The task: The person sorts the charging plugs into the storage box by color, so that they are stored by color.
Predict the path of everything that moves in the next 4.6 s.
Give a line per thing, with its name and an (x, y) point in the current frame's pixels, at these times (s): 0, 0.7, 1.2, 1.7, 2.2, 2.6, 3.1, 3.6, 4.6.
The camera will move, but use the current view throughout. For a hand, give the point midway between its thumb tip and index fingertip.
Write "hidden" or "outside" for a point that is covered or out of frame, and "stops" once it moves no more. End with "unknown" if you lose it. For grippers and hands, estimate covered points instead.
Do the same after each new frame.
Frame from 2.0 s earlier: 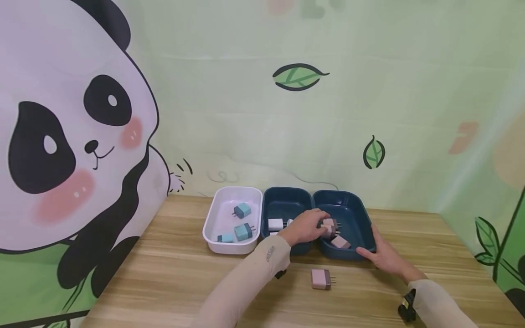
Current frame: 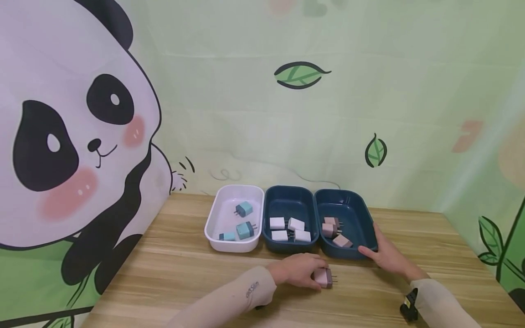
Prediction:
pink charging plug: (324, 278) (325, 279) (323, 278) (323, 267) (320, 251) (320, 237) (328, 229) (336, 229) (338, 229)
left hand: (318, 269) (319, 271) (318, 270) (318, 259) (316, 244) (317, 231) (324, 224) (331, 223) (333, 223)

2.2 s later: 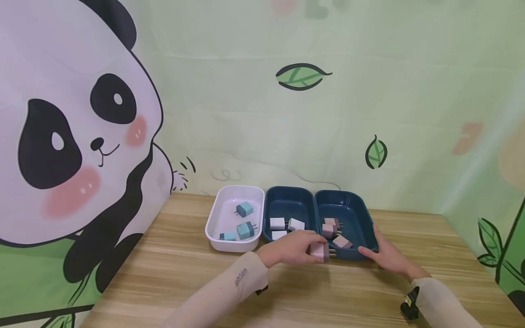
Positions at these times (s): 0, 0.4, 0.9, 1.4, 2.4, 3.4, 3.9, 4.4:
pink charging plug: (320, 251) (320, 238) (329, 229) (336, 229) (338, 230) (342, 232) (337, 237) (337, 237)
left hand: (316, 245) (317, 232) (324, 224) (331, 223) (333, 224) (336, 224) (326, 221) (310, 226)

